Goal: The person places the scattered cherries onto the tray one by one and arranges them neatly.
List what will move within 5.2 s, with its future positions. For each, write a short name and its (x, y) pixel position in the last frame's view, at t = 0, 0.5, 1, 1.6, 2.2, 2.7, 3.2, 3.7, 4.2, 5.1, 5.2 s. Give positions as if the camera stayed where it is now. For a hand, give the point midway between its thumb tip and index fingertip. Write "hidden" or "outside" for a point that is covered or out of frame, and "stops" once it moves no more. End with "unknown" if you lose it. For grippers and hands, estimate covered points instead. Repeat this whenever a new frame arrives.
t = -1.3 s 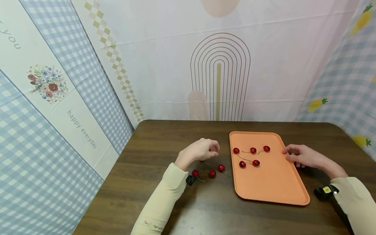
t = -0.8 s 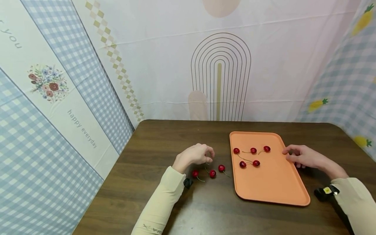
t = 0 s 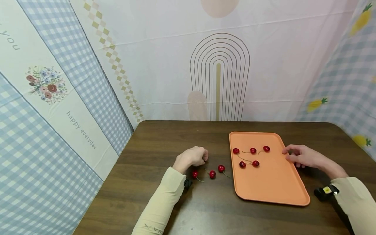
red cherry with stem: hidden hidden hidden hidden hidden (263, 152) (268, 158) (270, 164) stops
left hand: (205, 161) (207, 157) (204, 158) (217, 152) (240, 151) (256, 150) (261, 156) (265, 161) (265, 160) (246, 156) (244, 157)

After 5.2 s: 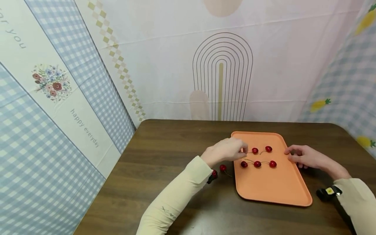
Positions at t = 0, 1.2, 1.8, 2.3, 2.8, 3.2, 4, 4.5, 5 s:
red cherry with stem: (223, 168) hidden hidden hidden (224, 159) (225, 153) (258, 155) (274, 165) (277, 175)
left hand: (246, 155) (231, 176) (230, 171) (225, 168) (219, 164) (221, 161) (246, 159) (261, 167) (266, 176)

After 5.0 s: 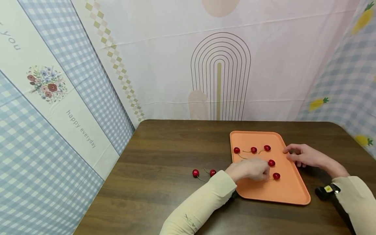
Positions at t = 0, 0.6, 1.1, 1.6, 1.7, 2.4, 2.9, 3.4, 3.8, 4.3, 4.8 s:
red cherry with stem: (276, 176) (279, 181) (279, 188) stops
left hand: (264, 177) (266, 180) (265, 182) (263, 179) (261, 178) (234, 166) (216, 165) (207, 172) (206, 174) (203, 173) (209, 169)

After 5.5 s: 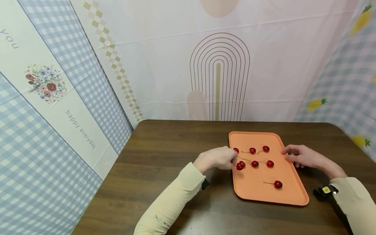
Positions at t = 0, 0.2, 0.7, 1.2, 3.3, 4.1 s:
red cherry with stem: (239, 166) (244, 168) (257, 175) (261, 181) stops
left hand: (232, 165) (237, 165) (249, 172) (253, 178) (212, 172) (202, 180)

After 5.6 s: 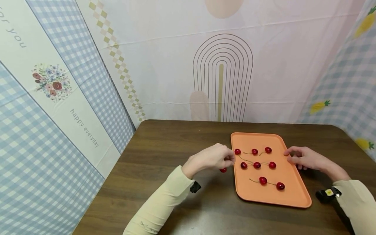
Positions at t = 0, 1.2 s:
red cherry with stem: (223, 170) (241, 175)

